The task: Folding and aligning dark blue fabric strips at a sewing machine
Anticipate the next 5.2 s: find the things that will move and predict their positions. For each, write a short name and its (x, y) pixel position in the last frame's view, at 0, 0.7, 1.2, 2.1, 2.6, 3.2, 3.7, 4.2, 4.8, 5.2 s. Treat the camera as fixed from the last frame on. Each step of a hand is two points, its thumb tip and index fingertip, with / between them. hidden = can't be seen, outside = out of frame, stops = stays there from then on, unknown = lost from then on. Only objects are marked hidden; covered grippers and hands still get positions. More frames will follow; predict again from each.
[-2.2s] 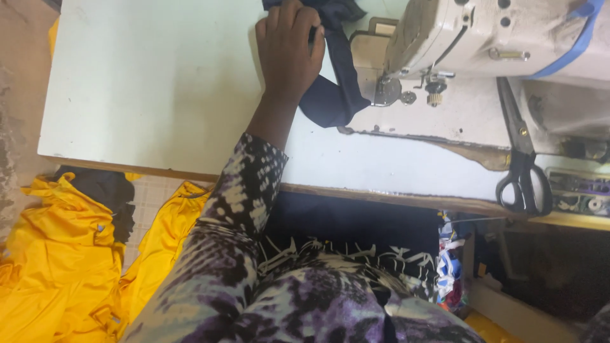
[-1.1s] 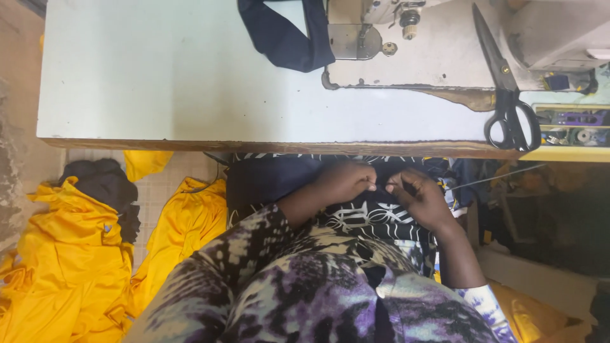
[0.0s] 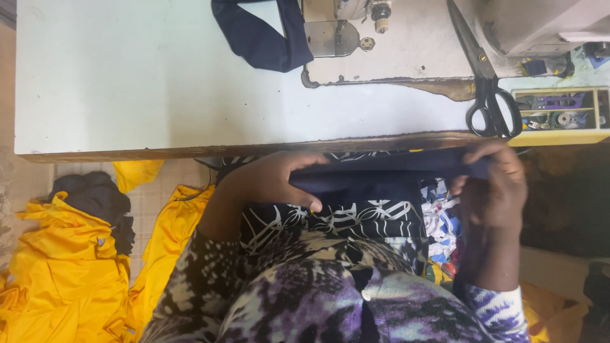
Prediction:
dark blue fabric strip: (386, 171) (415, 109) (377, 106) (334, 95) (342, 83) (329, 106) (324, 112) (320, 101) (328, 93) (328, 92)
left hand: (319, 203)/(326, 158) (233, 127)/(245, 122) (186, 131)/(203, 125) (325, 61)/(331, 54) (352, 62)/(349, 66) (323, 52)/(331, 44) (333, 51)/(325, 41) (334, 41)/(325, 20) (329, 45)/(338, 17) (329, 33)/(327, 41)
right hand: (488, 158)/(471, 158) (577, 103)/(591, 103) (560, 110)/(557, 103) (393, 71)/(394, 79) (378, 58)/(376, 57) (346, 86)/(362, 60) (349, 95)/(346, 63) (343, 85)/(345, 54) (332, 49)/(337, 49) (334, 46)/(340, 43)

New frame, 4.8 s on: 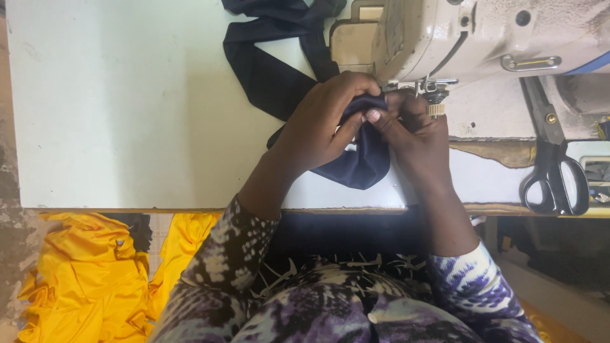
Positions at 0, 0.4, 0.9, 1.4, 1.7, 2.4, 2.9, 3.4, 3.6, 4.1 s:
dark blue fabric strip: (360, 167) (361, 165) (360, 167) (359, 169) (359, 168) (358, 167) (366, 164) (328, 143) (327, 142) (351, 83)
left hand: (365, 113)/(381, 85) (367, 104)/(363, 105) (361, 107)/(365, 94) (363, 116)/(368, 92) (367, 109)/(368, 99) (353, 100)/(356, 94) (372, 120)/(367, 102) (351, 135)/(363, 115) (358, 115)/(362, 106) (371, 100)/(379, 58)
right hand: (368, 112)/(373, 107) (371, 107)/(377, 102) (385, 117)/(394, 96) (372, 110)/(376, 97) (375, 110)/(382, 99) (378, 103)/(383, 103) (378, 101)/(389, 103) (382, 120)/(374, 110) (378, 128)/(371, 113) (378, 127)/(370, 110)

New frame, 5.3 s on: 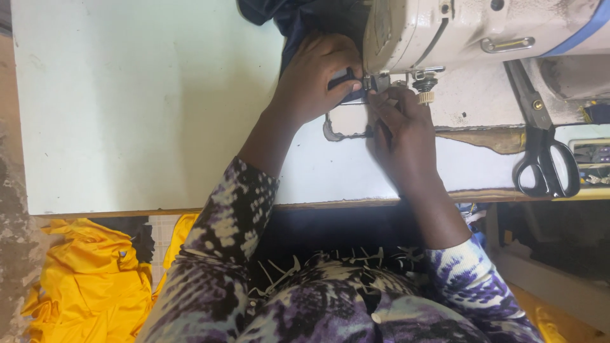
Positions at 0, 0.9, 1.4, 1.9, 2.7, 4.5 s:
dark blue fabric strip: (341, 78) (356, 150) (356, 147) (356, 144) (342, 129) (272, 82)
left hand: (357, 87)/(355, 78) (365, 119)/(358, 95) (344, 110)/(357, 96) (363, 121)/(359, 96) (359, 105)/(358, 74) (254, 74)/(263, 63)
right hand: (375, 113)/(366, 92) (397, 110)/(388, 102) (369, 132)/(378, 120) (373, 164)/(373, 139) (359, 144)/(358, 120) (481, 227)/(472, 213)

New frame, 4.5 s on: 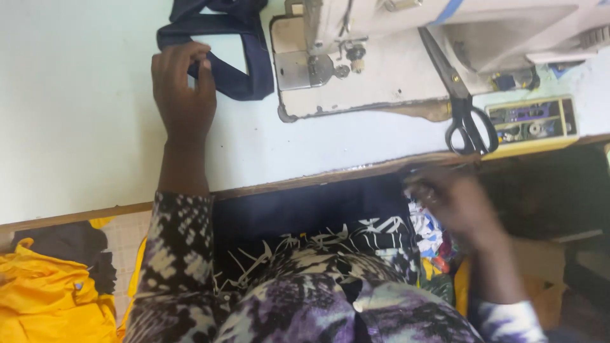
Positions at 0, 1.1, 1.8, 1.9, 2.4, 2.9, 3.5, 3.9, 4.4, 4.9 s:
dark blue fabric strip: (224, 76) (208, 69) stops
dark blue fabric strip: hidden (318, 160) (283, 134) (281, 141) (287, 157) (264, 112) (271, 105) (318, 115) (310, 128) (305, 133)
left hand: (203, 61)/(209, 51) (184, 176)/(207, 170) (162, 179)/(149, 149) (181, 204)/(155, 157) (141, 185)/(144, 181) (114, 83)/(98, 94) (337, 126)/(332, 113) (323, 85)/(322, 96) (298, 77)/(301, 72) (301, 79)/(293, 63)
right hand: (423, 188)/(414, 177) (425, 134)/(416, 132) (387, 165)/(388, 125) (383, 182)/(387, 138) (424, 132)/(430, 130) (379, 111)/(374, 99) (355, 97)/(346, 89) (332, 122)/(322, 100) (323, 116)/(332, 116) (329, 121)/(320, 99)

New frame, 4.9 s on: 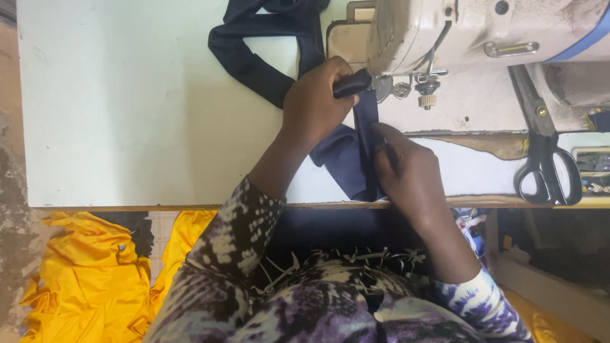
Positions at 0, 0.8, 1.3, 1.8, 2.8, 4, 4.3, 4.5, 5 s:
dark blue fabric strip: (353, 157) (353, 144) (370, 153) (375, 160) (376, 155) (349, 154) (325, 145) (335, 150) (352, 93)
left hand: (357, 98)/(352, 81) (322, 84)/(340, 86) (360, 125)/(377, 112) (377, 134)/(378, 108) (363, 123)/(371, 101) (358, 143)/(365, 118) (342, 127)/(356, 117) (340, 106)/(356, 110) (363, 105)/(359, 85)
right hand: (382, 150)/(375, 123) (391, 127)/(384, 119) (377, 123)/(366, 115) (396, 121)/(392, 114) (391, 119)/(398, 108) (374, 102)/(387, 96) (378, 108)/(382, 104) (375, 105)/(383, 108) (384, 99)/(389, 109)

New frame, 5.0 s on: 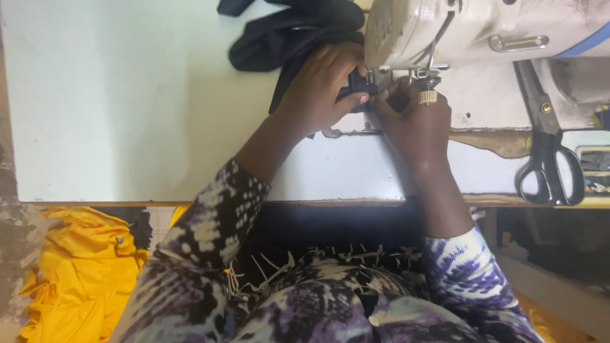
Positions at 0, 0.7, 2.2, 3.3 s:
dark blue fabric strip: (351, 86) (347, 83) (353, 148) (341, 148)
left hand: (361, 99)/(357, 78) (359, 93)/(355, 83) (354, 108)/(351, 89) (364, 110)/(361, 74)
right hand: (384, 93)/(388, 103) (374, 120)/(371, 97) (395, 114)/(385, 94) (349, 158)/(357, 128)

